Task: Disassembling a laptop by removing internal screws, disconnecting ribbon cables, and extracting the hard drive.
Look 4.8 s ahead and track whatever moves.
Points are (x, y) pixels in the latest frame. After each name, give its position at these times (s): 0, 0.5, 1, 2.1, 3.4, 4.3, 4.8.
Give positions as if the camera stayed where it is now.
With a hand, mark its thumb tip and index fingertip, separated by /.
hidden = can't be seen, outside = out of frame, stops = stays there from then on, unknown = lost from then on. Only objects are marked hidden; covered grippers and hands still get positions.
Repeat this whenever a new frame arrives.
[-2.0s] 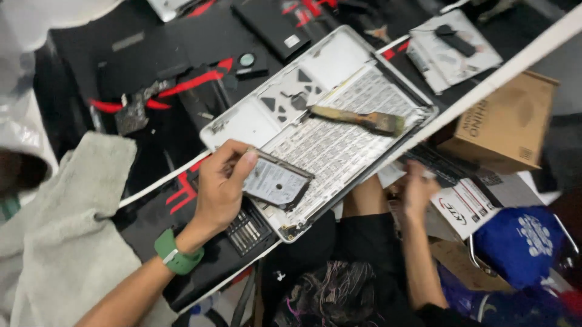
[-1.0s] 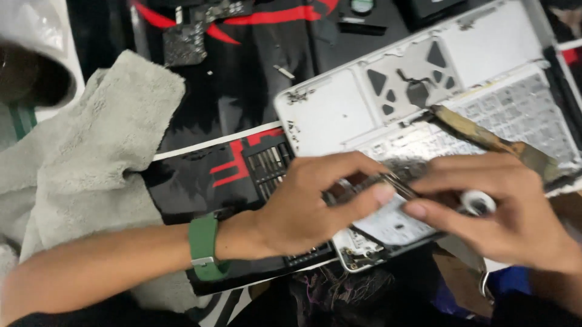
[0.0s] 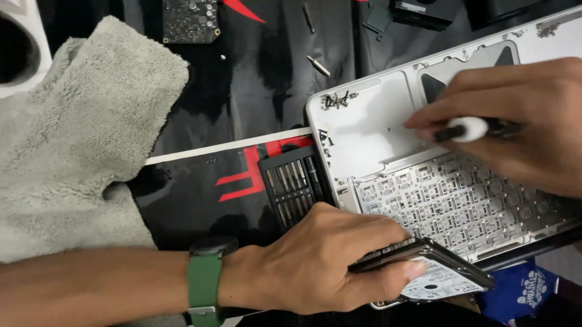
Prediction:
2.5-inch hard drive with white label: (429, 272) (432, 267) (433, 269) (415, 271) (446, 298) (441, 303) (440, 303)
black screwdriver with white band: (471, 129) (438, 122) (430, 125) (484, 225) (445, 204) (450, 201) (453, 202)
left hand: (410, 269)/(393, 262) (413, 266)/(396, 254) (413, 267)/(396, 254) (404, 253)/(374, 257) (429, 271)/(408, 272) (422, 267)/(374, 277) (422, 266)/(373, 275)
right hand: (442, 140)/(422, 127) (455, 135)/(409, 120) (448, 139)/(403, 121) (451, 227)/(442, 226) (451, 254)/(445, 204) (445, 256)/(440, 244) (445, 254)/(435, 238)

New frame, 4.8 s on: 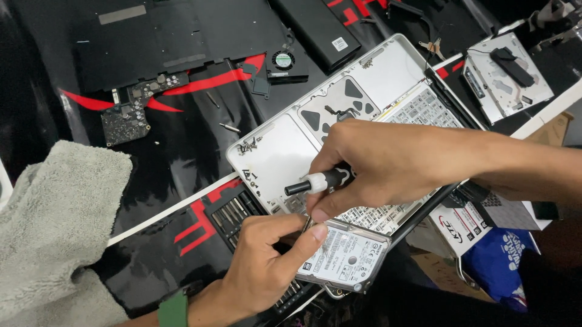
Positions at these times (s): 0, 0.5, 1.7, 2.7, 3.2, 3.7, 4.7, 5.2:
black screwdriver with white band: (319, 182) (320, 183) (315, 217) (321, 241) (319, 249) (314, 245) (317, 248) (325, 253)
left hand: (319, 233)/(296, 259) (318, 233)/(296, 260) (316, 234)/(315, 244) (310, 232)/(314, 241) stops
right hand: (326, 217)/(323, 211) (325, 218)/(322, 213) (346, 222)/(320, 210) (345, 221)/(335, 214) (341, 221)/(342, 214) (334, 219)/(337, 211) (327, 216)/(335, 204) (338, 215)/(344, 209)

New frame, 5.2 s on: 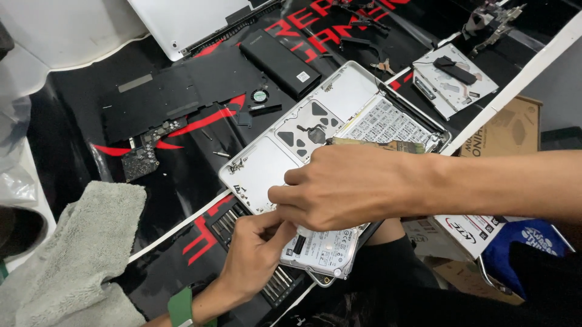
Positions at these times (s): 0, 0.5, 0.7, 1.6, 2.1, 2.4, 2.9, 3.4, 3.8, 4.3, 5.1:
black screwdriver with white band: (303, 234) (299, 236) (301, 236) (300, 241) (307, 241) (305, 245) (308, 246) (308, 252) (299, 249) (303, 249) (295, 249)
left hand: (293, 226)/(302, 235) (293, 225)/(299, 240) (294, 227)/(302, 236) (295, 226)/(298, 243) (295, 229)/(302, 237) (296, 228)/(301, 243) (296, 231)/(305, 240) (298, 232)/(298, 248) (296, 230)/(295, 250) (295, 232)/(299, 247) (292, 234)/(293, 251)
right hand: (309, 201)/(313, 196) (302, 209)/(310, 199) (306, 204)/(306, 199) (310, 202)/(319, 194) (309, 208)/(311, 200) (313, 206)/(319, 197) (318, 209)/(321, 203) (314, 209)/(331, 203) (308, 212)/(311, 204) (318, 213)/(328, 211) (308, 213)/(317, 206)

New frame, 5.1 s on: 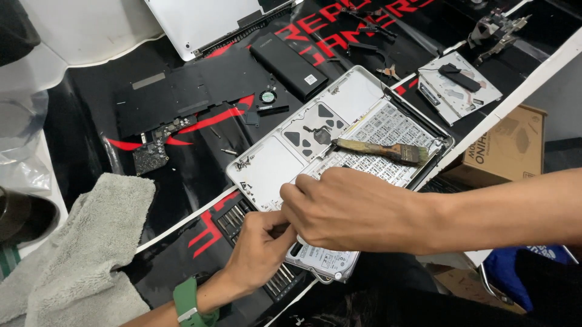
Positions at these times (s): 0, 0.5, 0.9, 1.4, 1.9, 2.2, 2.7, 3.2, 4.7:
black screwdriver with white band: (299, 243) (305, 247) (311, 241) (308, 235) (313, 238) (314, 241) (303, 248) (307, 243) (309, 249)
left hand: (296, 230)/(296, 247) (300, 230)/(297, 250) (303, 230)/(306, 243) (301, 225)/(298, 248) (304, 229)/(308, 240) (301, 230)/(308, 238) (301, 229)/(299, 246) (301, 230)/(307, 240) (299, 233)/(297, 247)
right hand: (313, 209)/(322, 203) (324, 209)/(334, 211) (320, 212)/(325, 204) (327, 206)/(323, 200) (317, 207)/(319, 203) (320, 210)/(325, 201) (319, 209)/(323, 204) (323, 211)/(316, 207) (323, 210)/(331, 209)

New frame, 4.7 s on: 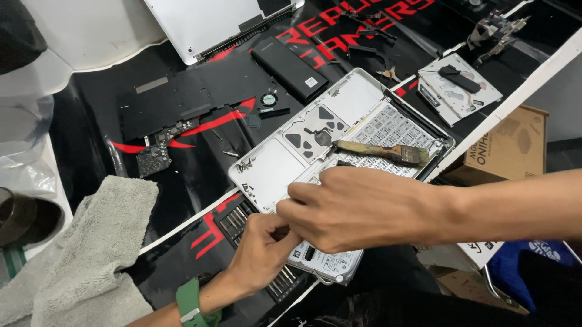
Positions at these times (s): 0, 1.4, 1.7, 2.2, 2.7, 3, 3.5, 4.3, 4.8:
2.5-inch hard drive with white label: (325, 253) (323, 256) (324, 251) (325, 245) (326, 244) (324, 241) (317, 230) stops
black screwdriver with white band: (311, 249) (300, 243) (305, 237) (332, 212) (332, 212) (332, 213) (327, 236) stops
left hand: (301, 233)/(299, 248) (304, 228)/(308, 242) (305, 225)/(314, 232) (303, 221)/(289, 250) (302, 223)/(290, 250) (301, 220)/(290, 248) (297, 213)/(283, 242) (298, 216)/(290, 238) (299, 216)/(288, 239)
right hand: (325, 211)/(333, 210) (323, 217)/(324, 210) (324, 218)/(318, 206) (330, 228)/(328, 210) (327, 229)/(331, 222) (325, 237)/(326, 215) (323, 258)/(312, 190) (320, 251)/(308, 187) (321, 251)/(308, 188)

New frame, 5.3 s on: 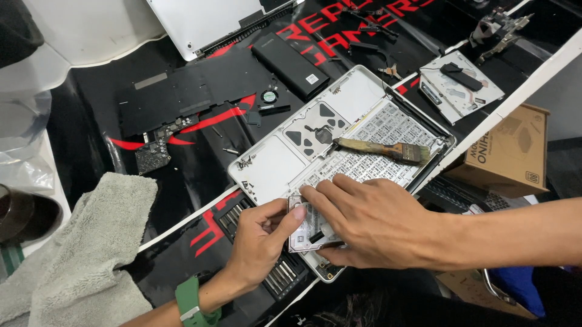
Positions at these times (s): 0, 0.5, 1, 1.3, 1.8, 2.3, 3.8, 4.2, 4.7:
2.5-inch hard drive with white label: (318, 226) (318, 226) (319, 226) (319, 226) (318, 226) (319, 226) (335, 194) (346, 183) (339, 188)
black screwdriver with white band: (326, 233) (326, 233) (327, 233) (327, 233) (327, 233) (327, 233) (343, 203) (347, 186) (336, 181)
left hand: (299, 213)/(287, 235) (300, 213)/(290, 235) (301, 214)/(290, 236) (301, 214)/(290, 236) (301, 215)/(291, 235) (301, 214)/(293, 234) (299, 212)/(299, 185) (304, 217)/(301, 193) (310, 220)/(307, 197)
right hand: (322, 247)/(308, 184) (323, 247)/(309, 184) (322, 247)/(309, 185) (322, 247)/(308, 185) (323, 248)/(309, 185) (322, 248)/(309, 185) (341, 224)/(330, 159) (355, 213)/(337, 151) (350, 214)/(329, 163)

